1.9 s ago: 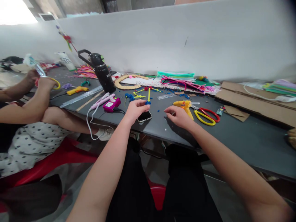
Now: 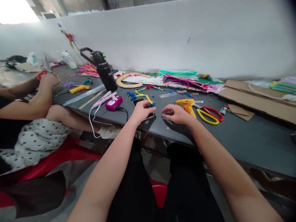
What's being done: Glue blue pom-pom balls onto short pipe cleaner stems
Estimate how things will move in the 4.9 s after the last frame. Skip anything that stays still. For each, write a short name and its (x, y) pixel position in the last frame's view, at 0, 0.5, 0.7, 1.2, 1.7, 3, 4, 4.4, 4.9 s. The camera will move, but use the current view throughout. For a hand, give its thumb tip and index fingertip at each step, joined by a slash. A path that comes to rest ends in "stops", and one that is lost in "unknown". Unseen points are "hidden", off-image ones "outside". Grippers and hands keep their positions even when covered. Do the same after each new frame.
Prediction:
yellow pipe cleaner stem with blue pom-pom: (151, 102) (152, 102) (152, 102) (155, 104) (157, 103) stops
left hand: (157, 109)/(155, 104) (158, 109)/(156, 105) (158, 110)/(156, 105) (162, 111)/(160, 106) (162, 110)/(162, 107) stops
right hand: (165, 116)/(163, 115) (163, 115)/(163, 116) (165, 111)/(162, 110) (163, 107)/(164, 107) (162, 107)/(163, 107) (162, 107)/(162, 110) stops

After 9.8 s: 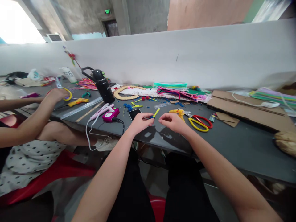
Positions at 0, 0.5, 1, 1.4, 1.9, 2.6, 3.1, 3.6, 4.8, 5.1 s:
yellow pipe cleaner stem with blue pom-pom: (154, 115) (165, 121) (164, 124) (165, 123) (166, 122) (168, 122) (167, 123) (168, 125) (170, 120) (170, 121)
left hand: (155, 120)/(155, 116) (166, 125)/(167, 120) (165, 128)/(165, 122) (166, 130)/(167, 119) (167, 125)/(165, 119) (169, 127)/(169, 119) (166, 125)/(167, 118) (168, 127)/(168, 118) (169, 123)/(174, 116) (169, 123)/(174, 117)
right hand: (159, 122)/(160, 123) (171, 125)/(168, 123) (170, 128)/(168, 127) (170, 126)/(169, 126) (171, 126)/(170, 125) (171, 125)/(170, 124) (176, 121)/(176, 127) (170, 126)/(169, 125) (173, 124)/(171, 122) (172, 124)/(170, 122)

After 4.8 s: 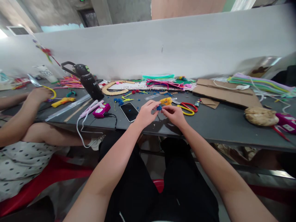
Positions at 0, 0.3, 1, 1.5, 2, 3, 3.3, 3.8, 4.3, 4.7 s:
yellow pipe cleaner stem with blue pom-pom: (160, 108) (160, 109) (158, 110) (155, 105) (155, 109) (155, 112) stops
left hand: (158, 110)/(162, 104) (159, 110)/(162, 104) (157, 111)/(161, 109) (155, 107)/(154, 102) (156, 112)/(158, 106) (156, 111)/(154, 110) (155, 111)/(154, 111) (156, 111)/(154, 111) (154, 110)/(154, 110) (155, 114)/(156, 109)
right hand: (162, 111)/(161, 109) (162, 111)/(160, 110) (161, 115)/(158, 111) (162, 111)/(159, 106) (160, 113)/(158, 114) (159, 115)/(157, 115) (159, 115)/(157, 116) stops

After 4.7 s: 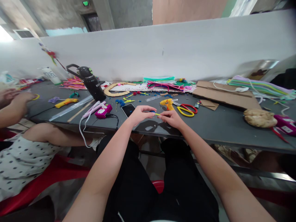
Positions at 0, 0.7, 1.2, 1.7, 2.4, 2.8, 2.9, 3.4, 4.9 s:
left hand: (156, 114)/(157, 110) (156, 115)/(156, 112) (156, 115)/(155, 113) (156, 118)/(157, 108) (156, 113)/(156, 114) (156, 114)/(156, 115) (156, 114)/(156, 115) (154, 108)/(156, 110) (155, 116)/(156, 115)

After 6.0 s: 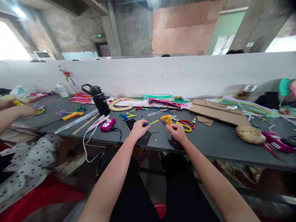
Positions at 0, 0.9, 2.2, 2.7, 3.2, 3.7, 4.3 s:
yellow pipe cleaner stem with blue pom-pom: (150, 124) (153, 126) (152, 119) (152, 119) (154, 119) (156, 120) (157, 120)
small lighter: (194, 120) (196, 119) (159, 127) (157, 130) (159, 128) stops
left hand: (150, 127)/(149, 125) (152, 128)/(152, 126) (149, 118)/(150, 120) (149, 118)/(150, 121) (153, 121)/(151, 120) (153, 120)/(153, 121) (154, 119)/(155, 123)
right hand: (168, 126)/(171, 133) (196, 125)/(196, 119) (159, 119)/(159, 128) (157, 122)/(156, 124) (161, 118)/(158, 126) (162, 118)/(162, 128) (162, 120)/(160, 129)

